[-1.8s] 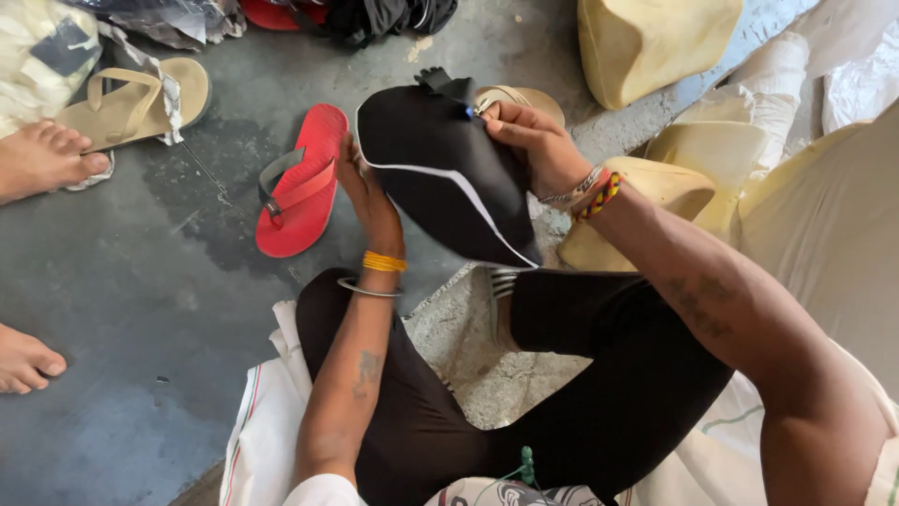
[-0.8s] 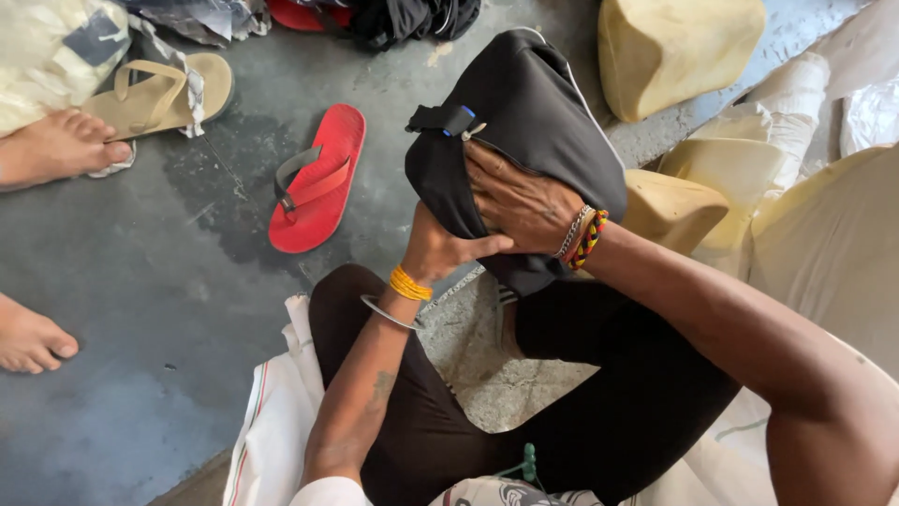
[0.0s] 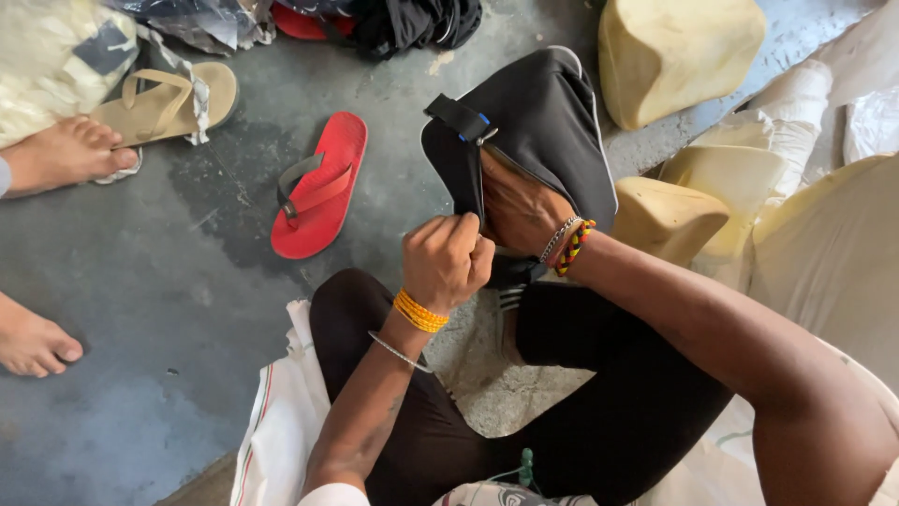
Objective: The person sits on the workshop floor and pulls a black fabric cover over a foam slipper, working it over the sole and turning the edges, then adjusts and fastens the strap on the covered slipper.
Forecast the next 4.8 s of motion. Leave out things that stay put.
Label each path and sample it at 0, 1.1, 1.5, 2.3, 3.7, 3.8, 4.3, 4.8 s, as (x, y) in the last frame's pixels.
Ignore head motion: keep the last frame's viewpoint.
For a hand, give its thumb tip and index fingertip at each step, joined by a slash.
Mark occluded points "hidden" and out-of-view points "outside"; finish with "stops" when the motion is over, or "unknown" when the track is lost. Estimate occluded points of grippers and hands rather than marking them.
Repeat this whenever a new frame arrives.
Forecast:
foam cushion in black zippered cover with white piping: (523, 152) (477, 178) (474, 210) (458, 193) (466, 239) (467, 238) (478, 229) (467, 236)
left hand: (475, 231)/(465, 241) (448, 208)/(404, 154) (423, 201)/(391, 170) (435, 219)/(405, 192) (427, 217)/(440, 212) (422, 216)/(438, 208) (436, 237)/(424, 211) (458, 245)/(458, 221)
right hand: (492, 215)/(479, 173) (479, 209)/(477, 196) (472, 222)/(449, 185) (479, 168)/(475, 155) (482, 195)/(483, 169) (483, 188)/(489, 170) (519, 144)/(522, 131) (482, 192)/(479, 172)

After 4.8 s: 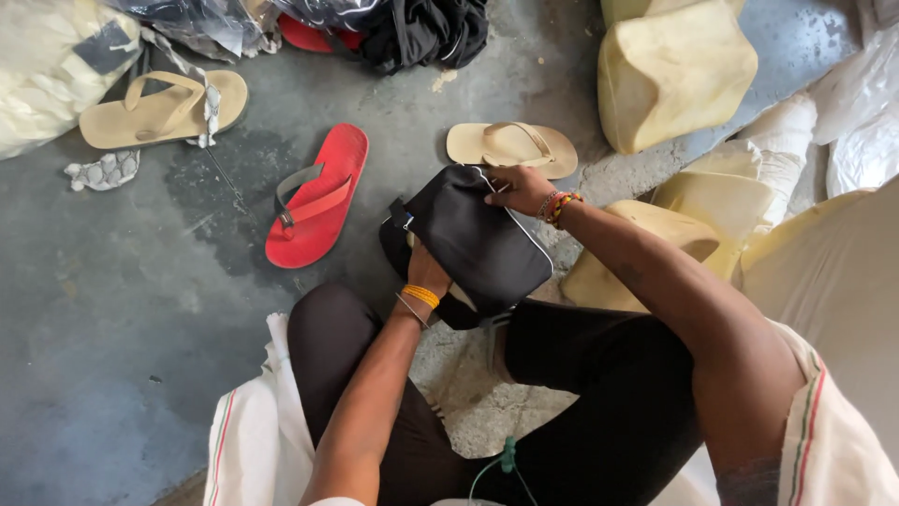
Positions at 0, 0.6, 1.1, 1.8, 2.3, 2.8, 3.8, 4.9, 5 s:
foam cushion in black zippered cover with white piping: (471, 243) (485, 242) (487, 232) (432, 216) (452, 206) (460, 213) (466, 219) (446, 210) (445, 218)
left hand: (461, 252)/(462, 228) (463, 230)/(450, 199) (469, 233)/(452, 199) (460, 231)/(447, 203) (454, 225)/(439, 198) (436, 230)/(428, 210) (445, 236)/(435, 205) (473, 248)/(475, 219) (473, 248)/(476, 221)
right hand: (488, 201)/(486, 181) (490, 139)/(480, 158) (484, 142)/(490, 150) (473, 169)/(482, 175) (497, 130)/(493, 137) (489, 159)/(486, 143) (493, 126)/(498, 124) (517, 144)/(526, 141) (511, 160)/(517, 155)

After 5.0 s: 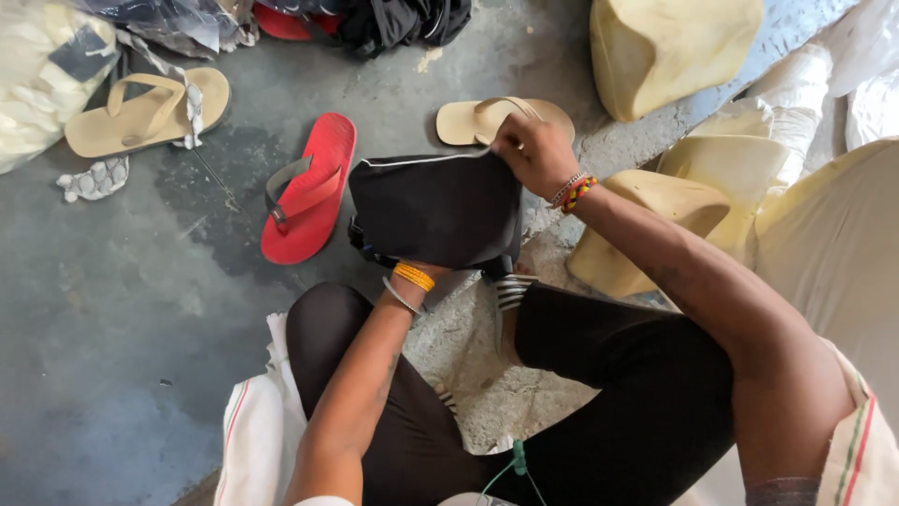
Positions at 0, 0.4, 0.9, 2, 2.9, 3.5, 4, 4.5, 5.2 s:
foam cushion in black zippered cover with white piping: (435, 211) (475, 235) (474, 239) (475, 243) (457, 173) (477, 196) (495, 186) (474, 180) (469, 173)
left hand: (469, 238)/(469, 210) (484, 249)/(485, 219) (486, 283)/(489, 256) (529, 284)/(535, 273) (474, 195)/(462, 162) (537, 287)/(553, 247) (467, 191)/(423, 141) (491, 205)/(490, 160) (515, 219)/(507, 189)
right hand: (498, 147)/(504, 142) (454, 176)/(458, 163) (467, 172)/(467, 165) (464, 163)/(462, 159) (513, 133)/(505, 95) (512, 124)/(504, 110) (545, 148)/(569, 152) (529, 184)/(542, 147) (512, 145)/(520, 132)

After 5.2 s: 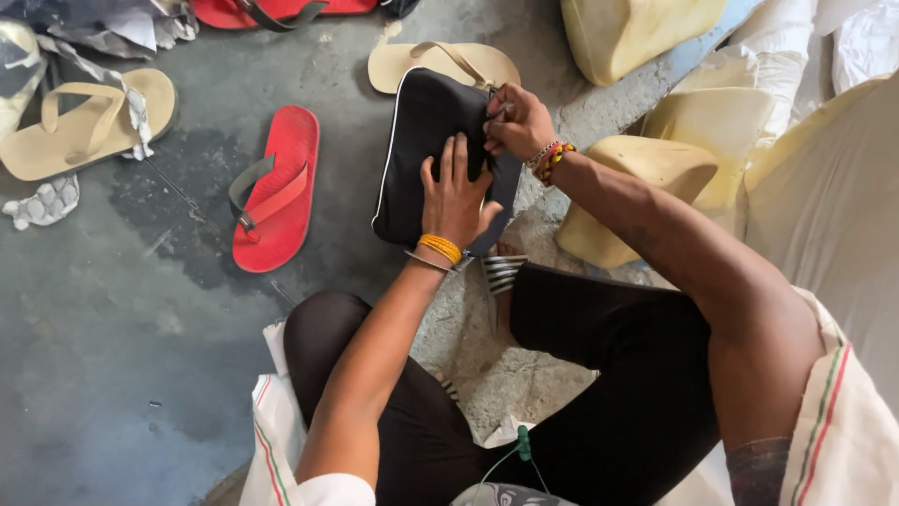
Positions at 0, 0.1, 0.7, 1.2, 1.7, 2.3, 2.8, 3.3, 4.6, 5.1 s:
foam cushion in black zippered cover with white piping: (444, 160) (443, 161) (443, 162) (525, 126) (519, 139) (513, 145) (461, 114) (456, 108) (479, 129) (480, 151)
left hand: (496, 204)/(484, 173) (484, 195)/(481, 174) (456, 172)/(437, 138) (529, 246)/(525, 202) (376, 136)/(366, 104) (327, 144)/(286, 101) (413, 188)/(360, 98) (391, 171)/(424, 146) (390, 143)/(404, 138) (406, 161)/(410, 156)
right hand: (486, 126)/(492, 110) (485, 127)/(489, 114) (472, 141)/(488, 173) (523, 103)/(512, 119) (561, 132)/(546, 130) (539, 133)/(523, 110) (533, 50)/(525, 63) (527, 156)/(504, 137) (483, 171)/(460, 170) (484, 223)/(452, 191)

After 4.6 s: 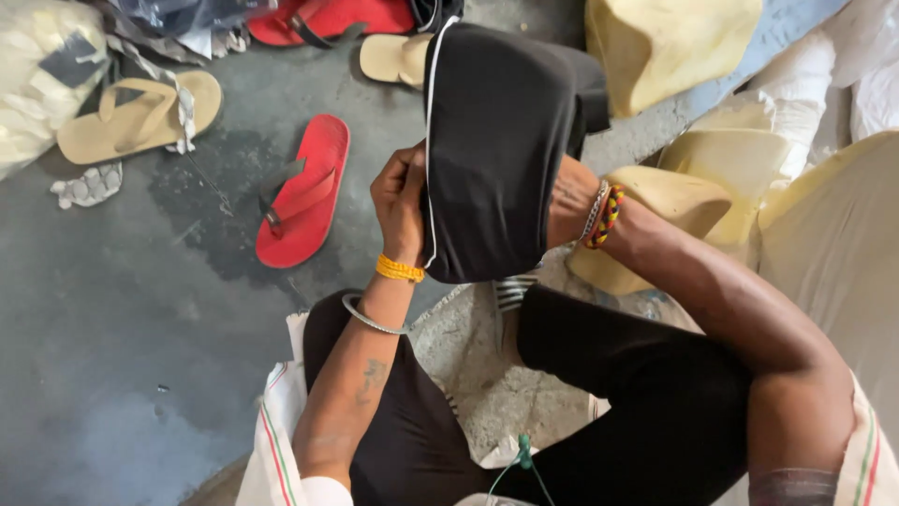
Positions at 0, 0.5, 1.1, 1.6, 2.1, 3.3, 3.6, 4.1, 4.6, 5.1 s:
foam cushion in black zippered cover with white piping: (506, 148) (505, 168) (507, 179) (514, 153) (518, 155) (424, 133) (448, 143) (470, 161) (426, 146) (458, 147)
left hand: (419, 155)/(433, 151) (432, 174)/(437, 169) (425, 157)/(421, 160) (399, 162)/(413, 167) (408, 171)/(422, 160) (298, 149)/(319, 115) (328, 148)/(357, 118) (394, 180)/(378, 125) (329, 163)/(339, 122) (352, 155)/(330, 120)
right hand: (508, 188)/(484, 186) (504, 239)/(474, 205) (515, 253)/(487, 200) (517, 225)/(500, 180) (514, 195)/(505, 158) (526, 129)/(566, 51) (518, 116)/(536, 47) (553, 103)/(558, 95) (577, 78)/(543, 61) (553, 89)/(524, 88)

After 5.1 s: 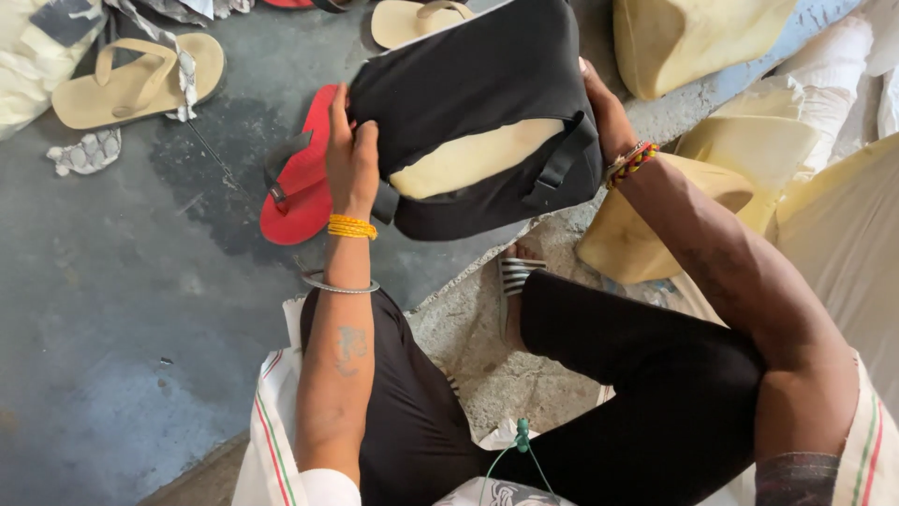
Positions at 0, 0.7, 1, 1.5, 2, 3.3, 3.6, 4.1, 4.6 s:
foam cushion in black zippered cover with white piping: (478, 119) (511, 155) (507, 158) (514, 146) (517, 108) (504, 117) (497, 127) (491, 142) (487, 139)
left hand: (366, 123)/(343, 84) (430, 192)/(428, 181) (450, 230)/(427, 197) (478, 248)/(461, 225) (465, 179)/(460, 168) (457, 164)/(446, 159) (438, 170)/(424, 167) (454, 169)/(396, 124) (433, 148)/(395, 125)
right hand: (582, 61)/(550, 58) (582, 97)/(580, 89) (546, 123)/(554, 103) (494, 246)/(501, 226) (486, 186)/(488, 161) (563, 110)/(565, 112) (581, 104)/(584, 106) (571, 159)/(579, 119) (577, 159)/(584, 145)

